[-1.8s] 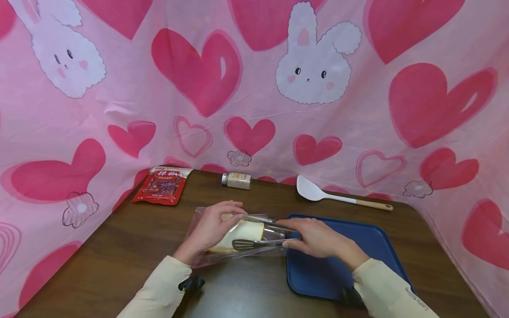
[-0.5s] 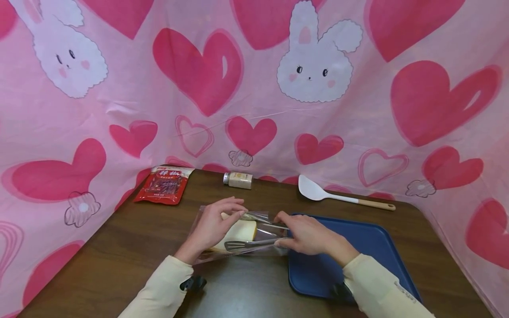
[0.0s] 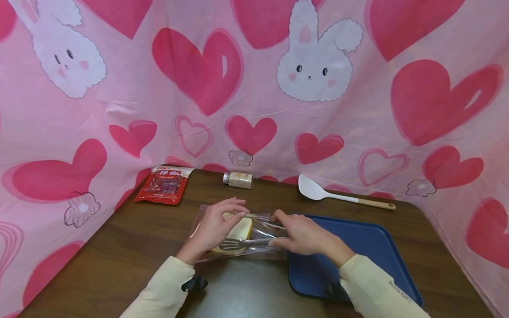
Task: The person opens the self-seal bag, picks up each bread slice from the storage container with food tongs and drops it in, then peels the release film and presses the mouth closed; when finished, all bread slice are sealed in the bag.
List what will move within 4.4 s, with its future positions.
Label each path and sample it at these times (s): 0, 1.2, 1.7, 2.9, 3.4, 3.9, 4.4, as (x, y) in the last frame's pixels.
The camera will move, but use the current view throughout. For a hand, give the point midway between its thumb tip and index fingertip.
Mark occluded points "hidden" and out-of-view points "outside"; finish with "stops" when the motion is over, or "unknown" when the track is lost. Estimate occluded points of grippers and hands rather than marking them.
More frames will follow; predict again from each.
metal food tongs: (266, 234) (266, 235) (267, 236) (306, 236) (384, 247) (450, 275) (448, 280)
left hand: (247, 215) (248, 215) (249, 217) (238, 210) (237, 231) (249, 202) (264, 210)
right hand: (271, 236) (268, 236) (270, 237) (304, 237) (386, 250) (459, 287) (459, 295)

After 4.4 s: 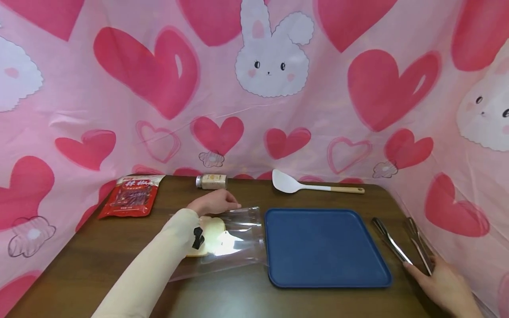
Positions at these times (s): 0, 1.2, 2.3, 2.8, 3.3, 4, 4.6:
metal food tongs: (412, 256) (404, 265) stops
clear self-seal bag: (220, 242) (219, 218) (223, 219) (225, 219) (220, 223) (219, 226) (218, 227)
white bread slice: (203, 237) (201, 227) (213, 242) (213, 244) (206, 250) (205, 252) (203, 255)
left hand: (239, 210) (216, 177) (187, 187) (192, 183) (200, 184) (207, 191) (210, 192)
right hand: (423, 267) (296, 229) (253, 197) (264, 184) (199, 188) (197, 194) (206, 187)

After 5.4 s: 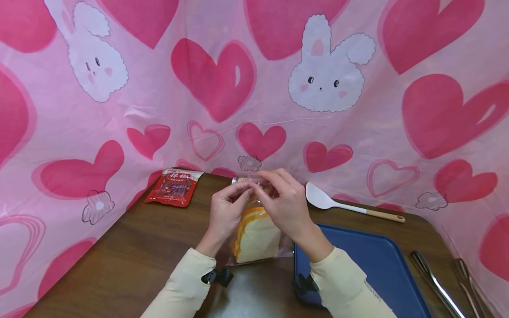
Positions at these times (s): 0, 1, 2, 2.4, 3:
thin release film strip: hidden (258, 182) (297, 174) (316, 173) (334, 173)
left hand: (254, 188) (253, 185) (241, 181) stops
right hand: (253, 182) (260, 177) (323, 166) (347, 166) (373, 163)

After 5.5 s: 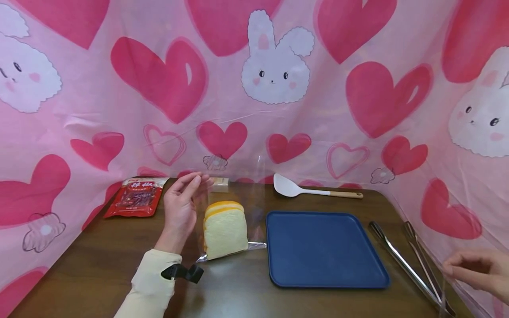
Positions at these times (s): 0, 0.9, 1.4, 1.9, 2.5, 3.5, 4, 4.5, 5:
left hand: (197, 175) (199, 174) (198, 175) (199, 176) (193, 174) (194, 177) (194, 181) (193, 185) (196, 187)

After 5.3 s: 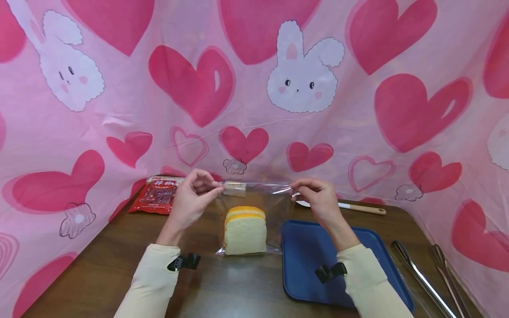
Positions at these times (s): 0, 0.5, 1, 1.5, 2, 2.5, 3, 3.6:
left hand: (217, 186) (221, 184) (224, 186) (228, 188) (227, 187) (225, 188) (219, 223) (218, 223)
right hand: (294, 186) (271, 173) (233, 198) (242, 200) (279, 199) (291, 193) (292, 190) (278, 232)

